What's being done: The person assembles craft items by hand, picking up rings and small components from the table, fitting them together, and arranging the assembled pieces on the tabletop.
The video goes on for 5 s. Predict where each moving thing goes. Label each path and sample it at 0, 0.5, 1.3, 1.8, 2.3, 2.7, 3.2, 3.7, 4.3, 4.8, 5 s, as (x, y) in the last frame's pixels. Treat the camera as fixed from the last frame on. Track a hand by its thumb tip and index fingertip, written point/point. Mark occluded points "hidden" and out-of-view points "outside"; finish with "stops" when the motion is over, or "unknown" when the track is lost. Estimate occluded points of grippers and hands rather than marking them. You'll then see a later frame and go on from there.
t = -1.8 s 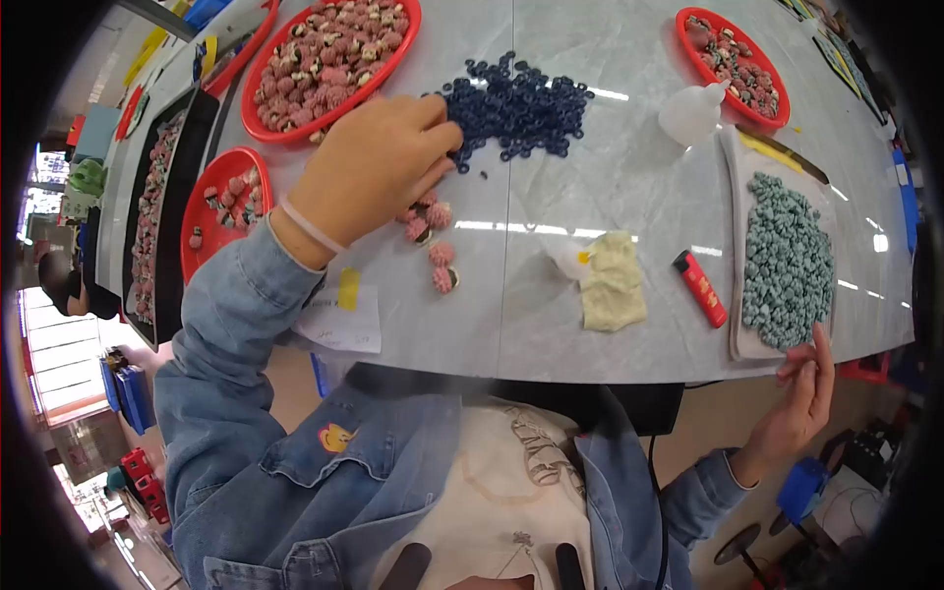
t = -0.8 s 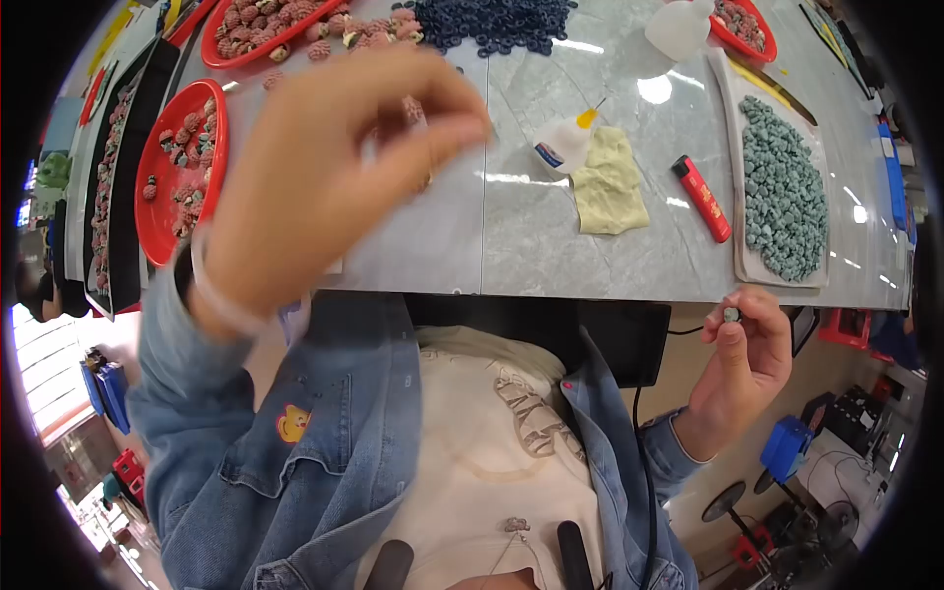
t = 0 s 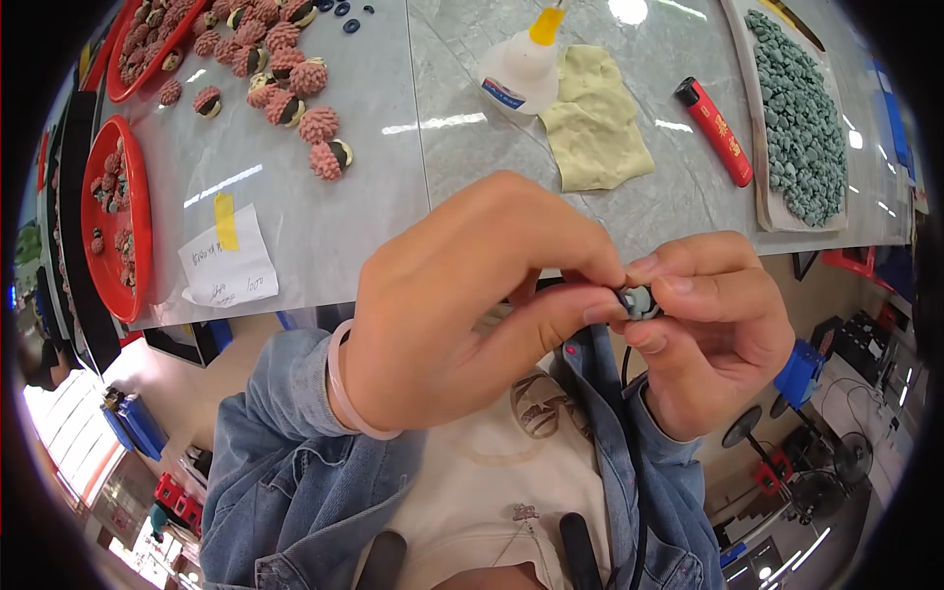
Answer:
small teal craft piece: (639, 302) (651, 303) (654, 298) (654, 297) (655, 297) (665, 286) (694, 167) (686, 161) stops
dark blue ring: (624, 299) (633, 303) (648, 308) (639, 309) (643, 306) (654, 287) (682, 213) (697, 161) stops
small teal craft piece: hidden hidden hidden hidden hidden hidden hidden hidden hidden (692, 303) (648, 303)
dark blue ring: hidden hidden hidden hidden hidden hidden hidden hidden hidden (596, 309) (619, 310)
left hand: (600, 312)/(594, 269) (564, 304)/(622, 287) (589, 304)/(613, 282) (597, 314)/(622, 275) (588, 305)/(619, 276) (593, 309)/(621, 277) (378, 328)/(398, 293) (279, 51)/(282, 14) (278, 22)/(273, 29) (580, 289)/(569, 271) (601, 295)/(593, 266)
right hand: (618, 340)/(669, 298) (684, 303)/(661, 269) (679, 299)/(656, 266) (671, 296)/(657, 269) (675, 302)/(665, 266) (666, 292)/(697, 265) (713, 182)/(723, 158) (842, 176)/(844, 154) (853, 168)/(858, 154) (688, 338)/(717, 284) (637, 336)/(684, 286)

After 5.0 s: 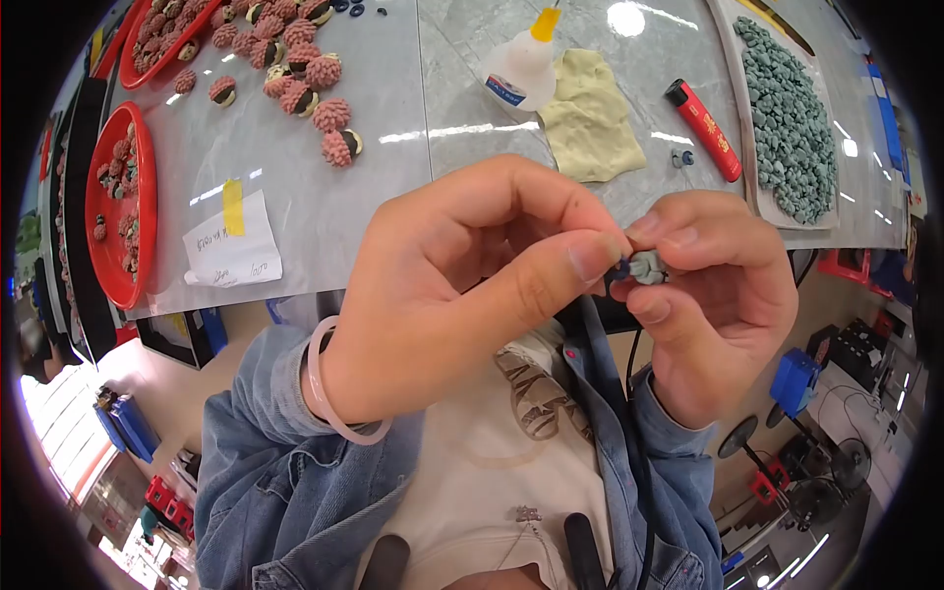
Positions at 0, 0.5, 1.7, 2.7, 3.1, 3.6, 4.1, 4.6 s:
small teal craft piece: (646, 267) (635, 253) hidden (616, 265) (613, 269) (601, 273) (712, 198) (679, 168)
dark blue ring: (619, 270) (621, 256) (633, 278) (608, 272) (600, 271) (592, 275) (720, 195) (690, 167)
left hand: (602, 249)/(592, 234) (578, 241)/(580, 212) (583, 276)/(592, 240) (547, 260)/(568, 227) (551, 272)/(572, 238) (561, 273)/(565, 237) (529, 233)/(548, 183) (506, 277)/(566, 255)
right hand: (637, 301)/(679, 249) (603, 278)/(658, 254) (621, 326)/(649, 260) (591, 291)/(627, 247) (612, 282)/(624, 242) (584, 297)/(633, 257) (719, 207)/(735, 173) (806, 267)/(816, 256)

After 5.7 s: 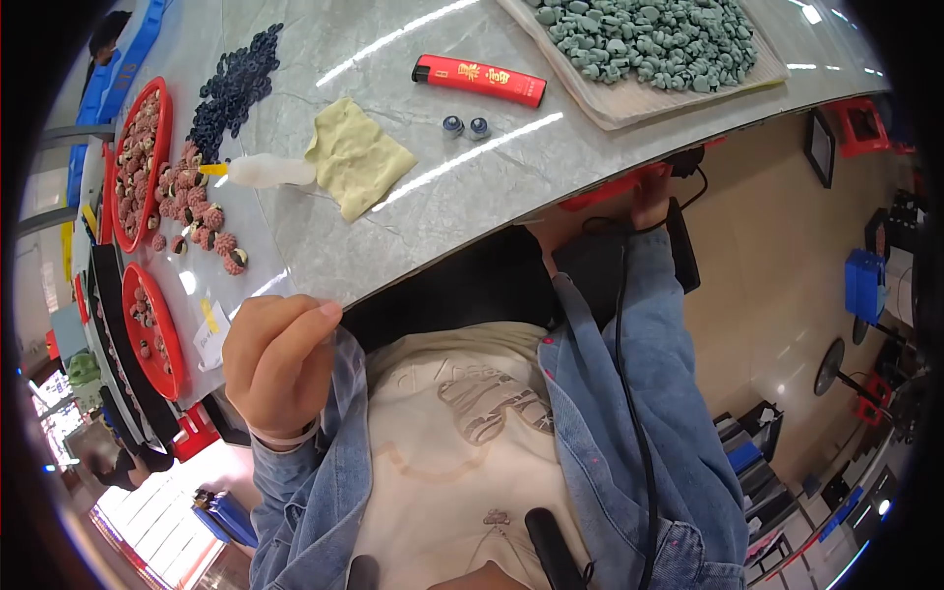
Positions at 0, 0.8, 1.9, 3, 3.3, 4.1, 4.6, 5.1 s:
left hand: (320, 320)/(325, 308) (383, 350)/(394, 328) (483, 317)/(486, 313) (499, 218)/(498, 186) (503, 218)/(494, 180) (512, 217)/(507, 188) (521, 248)/(517, 244) (517, 254)/(513, 249)
right hand: (667, 168)/(658, 159) (653, 241)/(651, 230) (587, 163)/(592, 132) (424, 359)/(427, 331) (394, 395)/(377, 358) (412, 402)/(369, 369) (455, 365)/(410, 346) (418, 374)/(407, 364)

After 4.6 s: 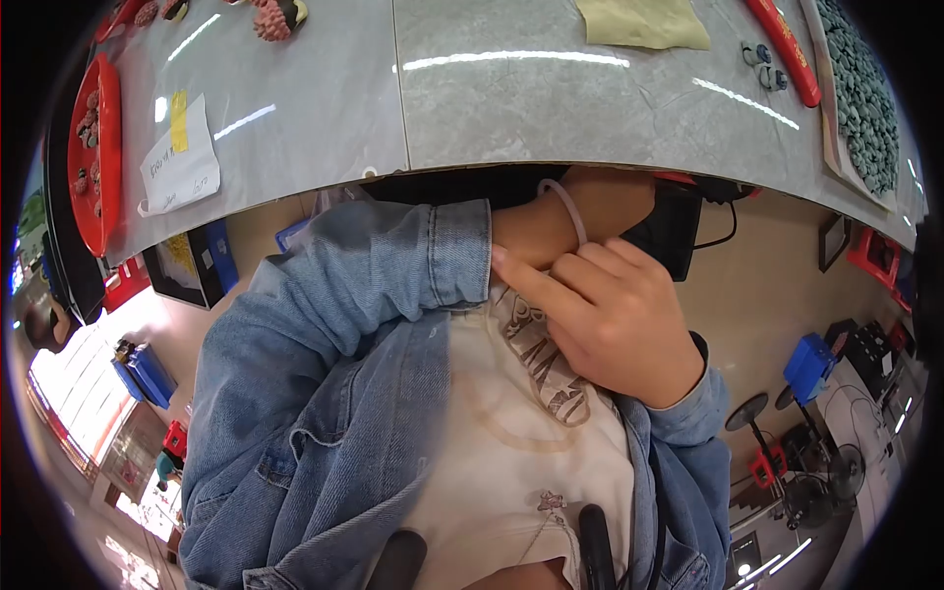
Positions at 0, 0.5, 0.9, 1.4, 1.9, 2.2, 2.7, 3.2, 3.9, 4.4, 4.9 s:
small teal craft piece: hidden hidden hidden hidden hidden hidden (855, 99) (899, 258) (718, 211) (716, 196) (743, 246)
dark blue ring: hidden hidden hidden hidden hidden hidden hidden (668, 209) (696, 206) (699, 197) (731, 256)
left hand: (637, 190)/(628, 182) (624, 192)/(618, 184) (582, 217)/(583, 208) (384, 471)/(384, 415) unknown
right hand: (565, 306)/(524, 263) (518, 306)/(509, 287) (577, 238)/(588, 231) (781, 540)/(827, 483) (851, 374)/(862, 302) (893, 275)/(894, 234) unknown

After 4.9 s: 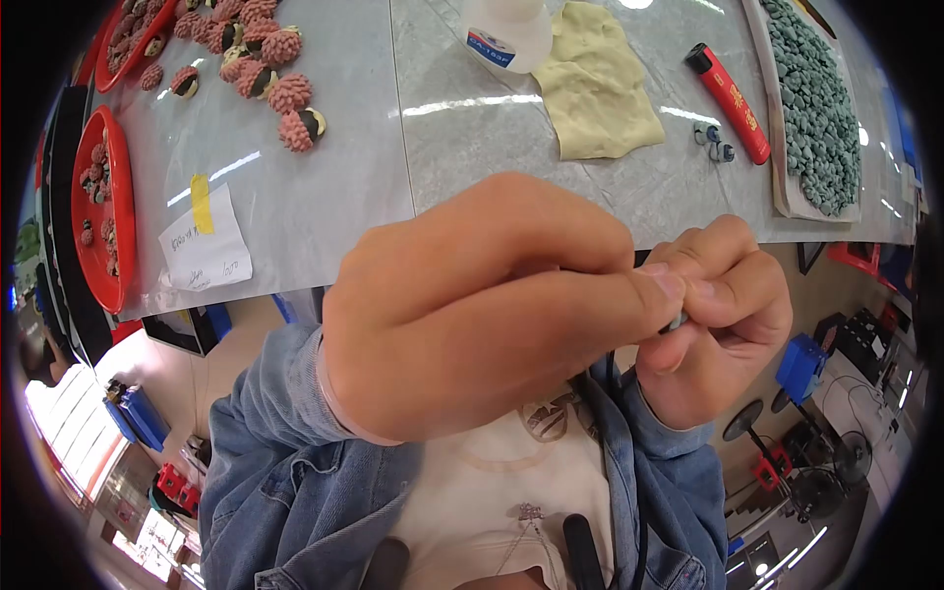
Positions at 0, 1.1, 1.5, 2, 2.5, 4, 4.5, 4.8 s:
small teal craft piece: (676, 320) (678, 311) (752, 224) (727, 124) stops
dark blue ring: (665, 329) (746, 244) (759, 226) (734, 123) stops
small teal craft piece: hidden hidden hidden hidden hidden (687, 295) (663, 279) (669, 270)
dark blue ring: hidden hidden hidden hidden hidden (657, 296) (643, 283) (644, 282)
left hand: (599, 334)/(651, 306) (579, 317)/(627, 294) (532, 239)/(588, 209) outside outside (579, 323)/(604, 287) (580, 294)/(599, 269) (580, 250)/(632, 227)
right hand: (641, 384)/(687, 306) (678, 358)/(697, 298) (751, 241)/(770, 202) (784, 184)/(800, 157) (843, 165)/(850, 140) (696, 324)/(710, 258) (660, 299)/(687, 255) (681, 300)/(688, 231)

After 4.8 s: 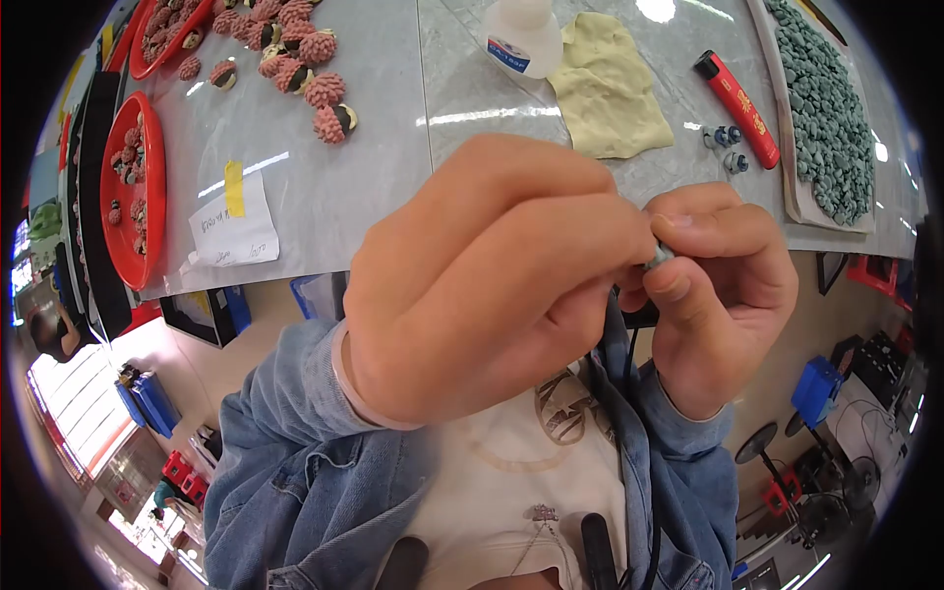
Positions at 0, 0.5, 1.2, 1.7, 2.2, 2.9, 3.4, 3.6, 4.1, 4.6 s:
small teal craft piece: (658, 257) (653, 263) (715, 259) (734, 184) (741, 135) stops
dark blue ring: (637, 269) (636, 266) (721, 252) (749, 136) stops
small teal craft piece: hidden hidden hidden hidden hidden (856, 187) (835, 248) (711, 304) (677, 290) (680, 280)
dark blue ring: hidden hidden hidden hidden hidden hidden (414, 141) (655, 275) (667, 285) (676, 292)
left hand: (579, 238)/(619, 213) (614, 318)/(605, 231) (590, 285)/(605, 229) (499, 241)/(512, 176) outside outside (368, 106)/(370, 83) (634, 259)/(583, 202) (650, 291)/(632, 265) (650, 323)/(640, 262)
right hand: (665, 279)/(677, 223) (674, 281)/(666, 237) (753, 273)/(740, 227) (747, 176)/(748, 148) (836, 175)/(833, 148) (855, 193)/(864, 175) (827, 273)/(850, 251) (728, 309)/(746, 256) (683, 328)/(693, 258) (685, 330)/(697, 259)

